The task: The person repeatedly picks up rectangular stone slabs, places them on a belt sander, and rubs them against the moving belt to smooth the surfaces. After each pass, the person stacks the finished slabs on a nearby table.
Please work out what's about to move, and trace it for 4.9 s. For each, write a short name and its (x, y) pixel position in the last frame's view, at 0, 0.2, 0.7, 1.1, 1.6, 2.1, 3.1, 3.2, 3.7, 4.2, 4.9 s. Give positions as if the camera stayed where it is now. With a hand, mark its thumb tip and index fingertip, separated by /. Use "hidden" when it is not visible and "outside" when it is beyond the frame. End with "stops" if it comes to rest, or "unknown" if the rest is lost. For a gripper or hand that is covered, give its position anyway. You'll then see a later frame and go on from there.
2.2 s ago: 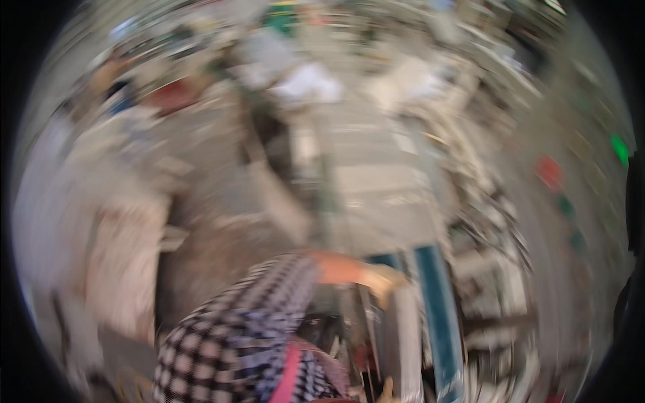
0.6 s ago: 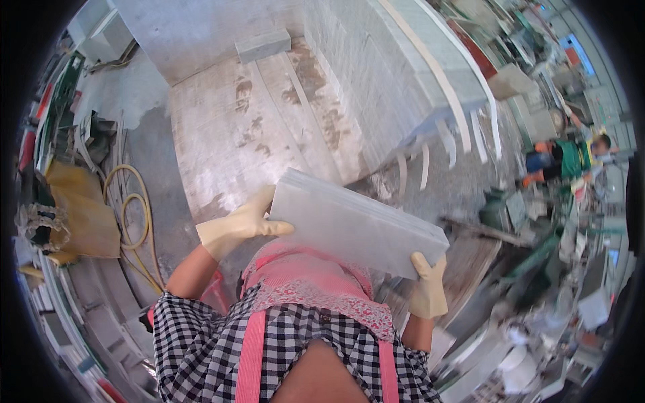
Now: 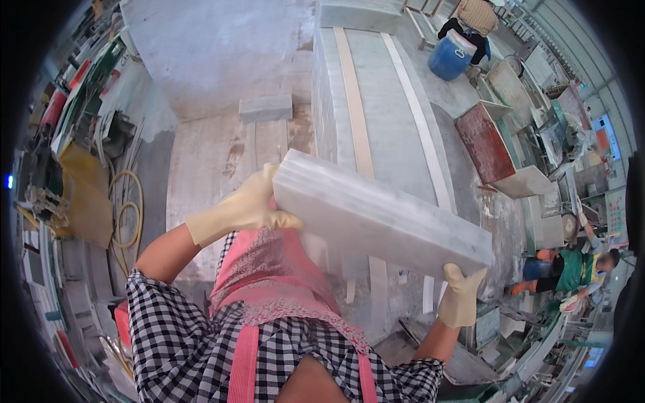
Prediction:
stack of grey marble slabs: (381, 214) (373, 119) (357, 24) (357, 25) (359, 20) (356, 27) (359, 22) (359, 22) (359, 22) (359, 22) hidden
left hand: (297, 226)/(297, 176) (307, 140)/(307, 101) (322, 41)/(319, 29) (330, 38)/(318, 20) (334, 25)/(324, 19) (334, 33)/(313, 22) (207, 274)/(208, 264) (209, 263)/(209, 255) (306, 220)/(307, 207) (231, 252)/(228, 246) (194, 249)/(193, 248)
right hand: (443, 266)/(467, 232) (431, 173)/(449, 157) (399, 47)/(404, 37) (400, 42)/(407, 33) (399, 26)/(406, 35) (401, 31)/(406, 42) (418, 243)/(433, 220) (420, 258)/(435, 237) (393, 286)/(392, 278) (324, 267)/(327, 258) (287, 365)/(300, 362)

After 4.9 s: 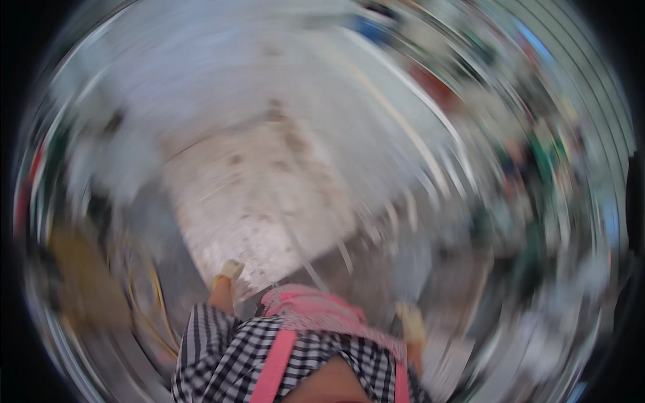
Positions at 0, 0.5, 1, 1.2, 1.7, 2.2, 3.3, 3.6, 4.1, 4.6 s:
left hand: (243, 265)/(240, 267) (329, 277)/(326, 275) (409, 351)/(408, 350) (435, 372)/(434, 372) outside outside outside outside outside outside
right hand: (398, 307)/(402, 302) outside outside outside outside outside outside outside outside outside

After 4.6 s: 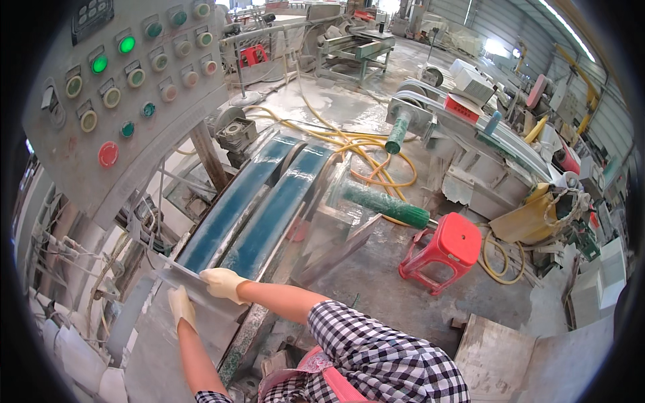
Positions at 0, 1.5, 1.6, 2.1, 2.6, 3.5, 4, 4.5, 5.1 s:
grey marble slab: (192, 276) (185, 293) (185, 294) (186, 286) (191, 282) (189, 281) (191, 279) (192, 277) (195, 274)
grey marble slab: (200, 298) (180, 317) (180, 316) (186, 293) (192, 289) (192, 286) (193, 284) stops
grey marble slab: hidden hidden hidden (176, 341) (185, 332) (189, 324) (194, 290) stops
grey marble slab: hidden hidden hidden hidden hidden (172, 365) (175, 352) (175, 346) (192, 290)
left hand: (178, 282)/(183, 283) (164, 297)/(159, 291) (162, 296)/(160, 289) (169, 288)/(171, 289) (195, 309)/(169, 310) (168, 312)/(168, 301) (181, 316)/(162, 312) (171, 329)/(162, 327) (185, 286)/(191, 284)
right hand: (206, 286)/(204, 283) (211, 299)/(207, 298) (209, 302)/(210, 299) (202, 300)/(208, 290) (213, 287)/(213, 285) (209, 288)/(215, 285) (211, 292)/(216, 284) (214, 287)/(219, 281) (211, 298)/(218, 276)

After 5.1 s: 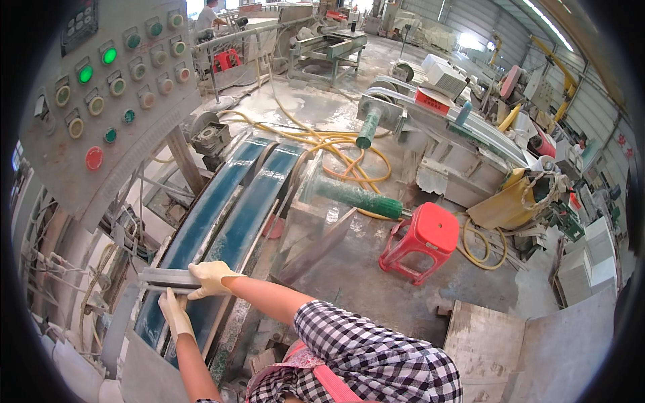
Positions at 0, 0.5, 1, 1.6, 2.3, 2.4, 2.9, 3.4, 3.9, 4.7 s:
grey marble slab: (175, 274) (179, 277) (193, 305) (196, 296) (200, 302) (200, 302) (204, 306) (401, 350) (484, 375) outside
left hand: (167, 287)/(173, 285) (154, 284)/(152, 260) (185, 332)/(168, 324) (176, 343)/(166, 333) (196, 339)/(170, 337) (195, 337)/(171, 336) (197, 344)/(179, 329) (363, 356)/(357, 343) (469, 353)/(466, 344) (492, 399)/(486, 401)
right hand: (193, 296)/(198, 274) (209, 289)/(202, 275) (223, 294)/(202, 284) (223, 280)/(220, 249) (230, 287)/(217, 264) (230, 287)/(221, 266) (236, 297)/(236, 279) (422, 351)/(419, 349) (476, 402)/(471, 401) outside

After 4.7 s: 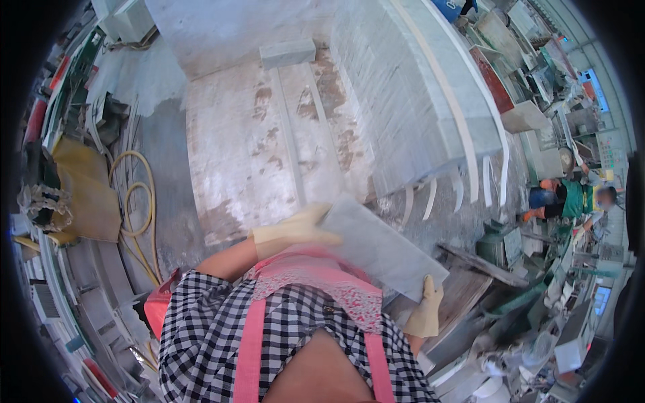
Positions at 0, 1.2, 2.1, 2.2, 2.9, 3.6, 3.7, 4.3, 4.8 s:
grey marble slab: (383, 248) outside outside outside outside outside outside outside hidden
left hand: (334, 243)/(331, 209) (374, 1)/outside outside outside outside (364, 2)/outside (336, 29)/(320, 27) (244, 192)/(241, 192) (247, 211)/(243, 215)
right hand: (426, 277)/(428, 268) (447, 9)/(450, 4) outside outside outside outside (427, 15)/(427, 7) (432, 97)/(433, 77) (416, 82)/(414, 61)

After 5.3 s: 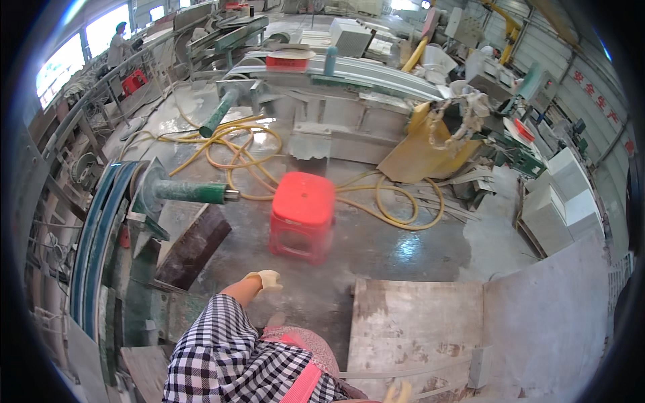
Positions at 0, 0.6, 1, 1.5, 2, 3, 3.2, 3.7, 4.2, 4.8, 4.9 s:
left hand: (280, 290)/(275, 285) (197, 300)/(192, 301) (214, 269)/(213, 271) (279, 225)/(273, 221) (262, 260)/(253, 260) (258, 397)/(259, 398) outside outside outside (105, 368)/(103, 368) (101, 365)/(99, 366)
right hand: (389, 383)/(401, 373) (356, 315)/(358, 313) (359, 294)/(360, 299) (374, 275)/(371, 281) (366, 262)/(365, 267) (304, 280)/(306, 279) (282, 279)/(286, 277) (228, 293)/(234, 291) (232, 281)/(236, 279) (143, 265)/(150, 271) (115, 277)/(122, 280)

